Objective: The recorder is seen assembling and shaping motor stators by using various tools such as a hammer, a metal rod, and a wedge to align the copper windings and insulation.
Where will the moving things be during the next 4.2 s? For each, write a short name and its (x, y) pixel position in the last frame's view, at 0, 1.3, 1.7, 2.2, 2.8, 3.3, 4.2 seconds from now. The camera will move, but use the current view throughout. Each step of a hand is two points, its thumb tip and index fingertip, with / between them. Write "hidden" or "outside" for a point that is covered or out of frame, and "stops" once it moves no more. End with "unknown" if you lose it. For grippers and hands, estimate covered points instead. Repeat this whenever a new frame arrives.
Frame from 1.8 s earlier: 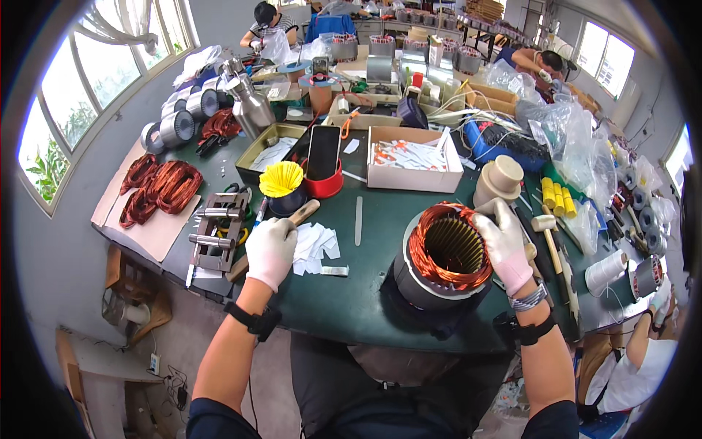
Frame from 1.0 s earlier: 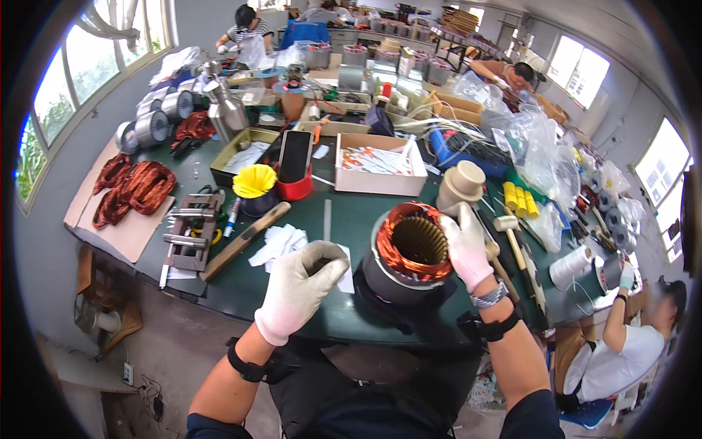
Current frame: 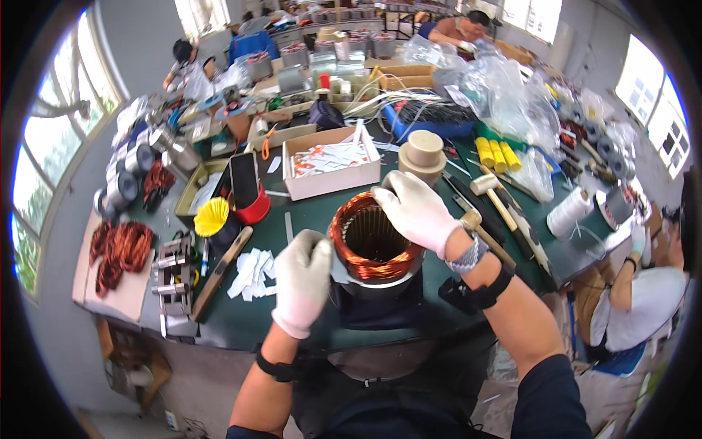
left hand: (325, 243)/(328, 250) (333, 205)/(322, 217) (337, 199)/(322, 224) (331, 208)/(314, 226) (335, 204)/(319, 231) (341, 202)/(312, 230) (340, 208)/(312, 242)
right hand: (377, 190)/(389, 193) (377, 199)/(381, 201) (375, 199)/(384, 202) (377, 201)/(384, 203) stops

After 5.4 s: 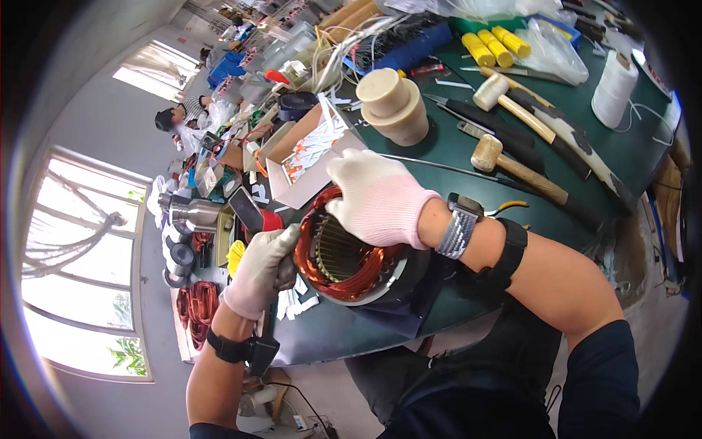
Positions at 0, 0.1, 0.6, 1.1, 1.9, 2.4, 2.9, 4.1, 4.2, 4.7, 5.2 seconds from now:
motor stator with copper windings: (349, 252) (357, 250) (378, 237) (382, 235) (385, 231) (385, 246) (382, 252) (355, 281) (353, 278) (352, 279) (351, 283)
white insulation paper piece: hidden hidden hidden hidden (280, 307) (343, 315) (343, 298) hidden hidden hidden hidden
left hand: (292, 223)/(292, 256) (296, 221)/(297, 256) (278, 292)/(276, 286) (292, 285)/(291, 288) (268, 307)/(270, 296) (330, 307)/(334, 306) (320, 277)/(325, 278) (283, 265)/(288, 264) (284, 252)/(290, 251) (294, 246)/(295, 256) (285, 263)/(287, 262)
right hand: (336, 203)/(348, 190) (340, 201)/(350, 184) (358, 190)/(375, 173) (358, 188)/(374, 174) (367, 181)/(386, 167) (344, 192)/(354, 172) (349, 197)/(375, 187) (318, 218)/(340, 211) (318, 219)/(340, 212) (322, 220)/(341, 211) (325, 223)/(338, 214)

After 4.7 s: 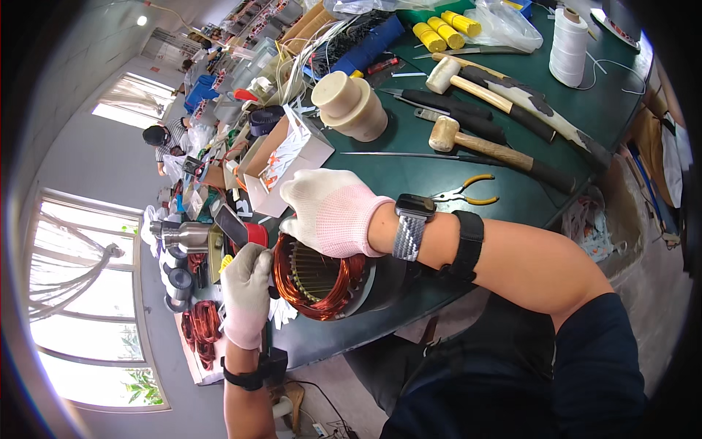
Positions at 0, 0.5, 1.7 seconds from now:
left hand: (269, 250)/(273, 261) (264, 268)/(266, 268) (265, 255)/(272, 285)

